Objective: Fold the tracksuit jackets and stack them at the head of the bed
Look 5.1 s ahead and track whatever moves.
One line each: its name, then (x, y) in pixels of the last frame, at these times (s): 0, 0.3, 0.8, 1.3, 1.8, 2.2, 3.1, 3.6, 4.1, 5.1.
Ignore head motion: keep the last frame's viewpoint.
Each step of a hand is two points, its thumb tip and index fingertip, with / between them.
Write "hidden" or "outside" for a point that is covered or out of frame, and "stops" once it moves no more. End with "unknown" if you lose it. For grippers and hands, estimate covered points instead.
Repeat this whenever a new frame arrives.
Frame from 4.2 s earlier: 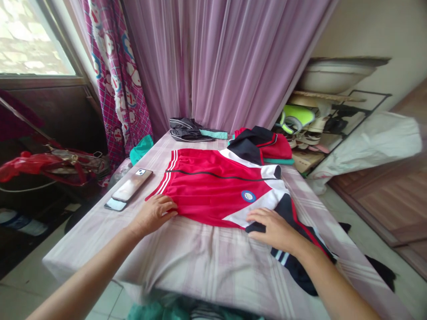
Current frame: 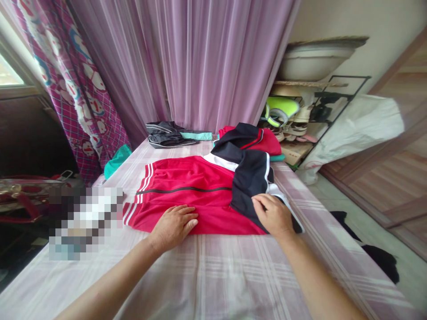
red, navy and white tracksuit jacket: (208, 196) (210, 195) (207, 182) (215, 196) (207, 195) (209, 194) (199, 199) (199, 195) (204, 196) (204, 197)
left hand: (197, 219)/(200, 216) (210, 199)/(208, 202) (267, 186)/(271, 188) (229, 145)/(231, 149) (158, 181)/(162, 180) (154, 187)/(160, 186) (165, 208)/(166, 197) (172, 210)/(173, 198) (173, 210)/(175, 200) (182, 204)/(182, 193)
right hand: (256, 200)/(252, 199) (267, 199)/(269, 192) (272, 202)/(260, 197) (278, 199)/(271, 190) (274, 207)/(263, 201) (283, 212)/(276, 209) (228, 196)/(222, 186) (208, 203)/(209, 191) (250, 202)/(250, 197) (223, 202)/(222, 193)

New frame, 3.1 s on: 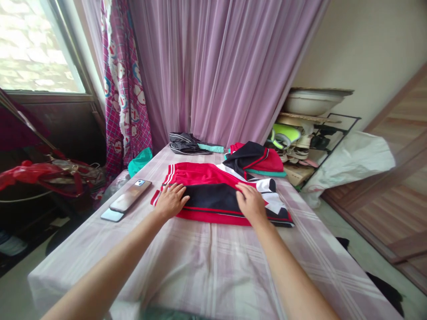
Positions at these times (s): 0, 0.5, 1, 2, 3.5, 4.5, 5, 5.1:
red, navy and white tracksuit jacket: (215, 194) (213, 193) (217, 195) (217, 196) (218, 195) (217, 205) (214, 204) (213, 203)
left hand: (188, 197)/(188, 190) (191, 201)/(192, 192) (193, 201)/(193, 194) (199, 198)/(199, 190) (180, 164)/(181, 165) (183, 174)/(182, 173) (182, 171)/(180, 171) (186, 172)/(186, 170)
right hand: (239, 193)/(234, 186) (220, 200)/(221, 192) (255, 205)/(255, 202) (233, 201)/(232, 195) (257, 161)/(253, 163) (252, 182)/(252, 180) (254, 177)/(253, 175) (247, 174)/(246, 169)

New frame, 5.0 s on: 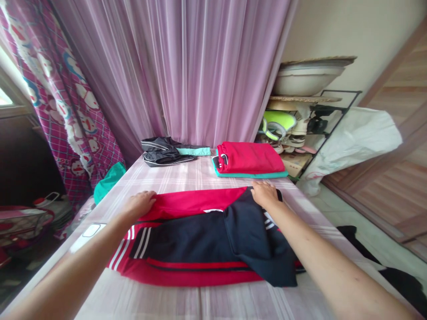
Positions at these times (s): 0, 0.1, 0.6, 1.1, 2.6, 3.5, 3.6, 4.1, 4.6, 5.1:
left hand: (155, 197)/(155, 195) (161, 198)/(161, 193) (169, 210)/(168, 197) (182, 210)/(183, 198) (153, 209)/(153, 200) (158, 200)/(158, 197) (159, 200)/(159, 196) (172, 210)/(172, 199) (175, 210)/(173, 199) (149, 202)/(155, 197)
right hand: (250, 188)/(248, 184) (241, 187)/(238, 179) (243, 196)/(240, 194) (284, 245)/(280, 243) (248, 200)/(243, 198) (249, 188)/(251, 189) (247, 187)/(245, 185) (208, 207)/(210, 196) (227, 199)/(230, 190) (210, 225)/(208, 213)

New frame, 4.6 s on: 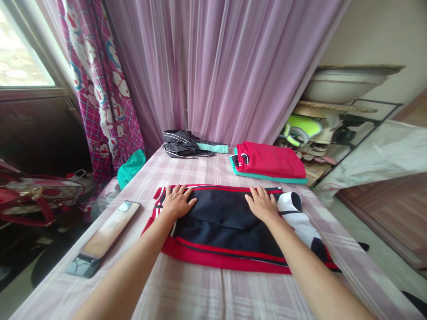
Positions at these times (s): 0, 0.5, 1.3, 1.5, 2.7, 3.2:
red, navy and white tracksuit jacket: (227, 227) (228, 229) (232, 227) (234, 224) (264, 234) (263, 228)
left hand: (197, 199)/(195, 188) (175, 188)/(179, 184) (169, 195)/(164, 192) (174, 187)/(171, 183) (222, 201)/(221, 190) (213, 204)/(208, 192)
right hand: (246, 196)/(249, 187) (230, 216)/(228, 206) (171, 235)/(168, 235) (182, 237)/(177, 234) (242, 205)/(239, 191) (230, 222)/(231, 205)

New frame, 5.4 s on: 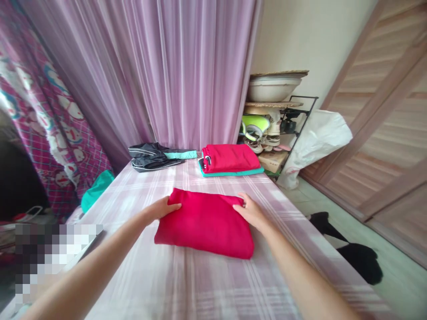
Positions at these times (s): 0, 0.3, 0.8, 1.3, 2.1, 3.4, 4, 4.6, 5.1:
red, navy and white tracksuit jacket: (206, 224) (195, 225) (200, 228) (202, 226) (200, 232) stops
right hand: (234, 206)/(235, 196) (203, 195)/(201, 184) (201, 210)/(204, 199) (229, 215)/(229, 204) (206, 216)/(208, 204) (225, 223)/(224, 210) (237, 227)/(235, 217) (243, 231)/(247, 233) (238, 230)/(241, 232)

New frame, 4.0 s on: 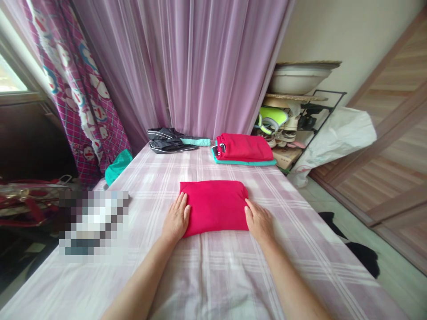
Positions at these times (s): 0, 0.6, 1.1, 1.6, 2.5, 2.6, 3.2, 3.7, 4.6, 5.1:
red, navy and white tracksuit jacket: (215, 207) (216, 207) (217, 208) (224, 184) (246, 140) stops
dark grey garment with white piping: (167, 140) (167, 140) (167, 140) (167, 140) (167, 140) (167, 140) (167, 140) (167, 139) (183, 176) (180, 182)
left hand: (188, 207)/(187, 195) (183, 215)/(181, 213) (184, 213)/(183, 210) (196, 178)/(197, 175) (212, 152)/(211, 150) (209, 153)/(208, 151) (162, 155)/(162, 151) (165, 153)/(165, 156) (183, 214)/(181, 220) (183, 225)/(179, 233)
right hand: (247, 207)/(244, 199) (251, 212)/(254, 215) (247, 210)/(249, 212) (245, 182)/(244, 183) (271, 154)/(271, 153) (271, 154)/(271, 153) (245, 171)/(242, 173) (245, 172)/(242, 174) (233, 198)/(229, 198) (194, 177)/(197, 174)

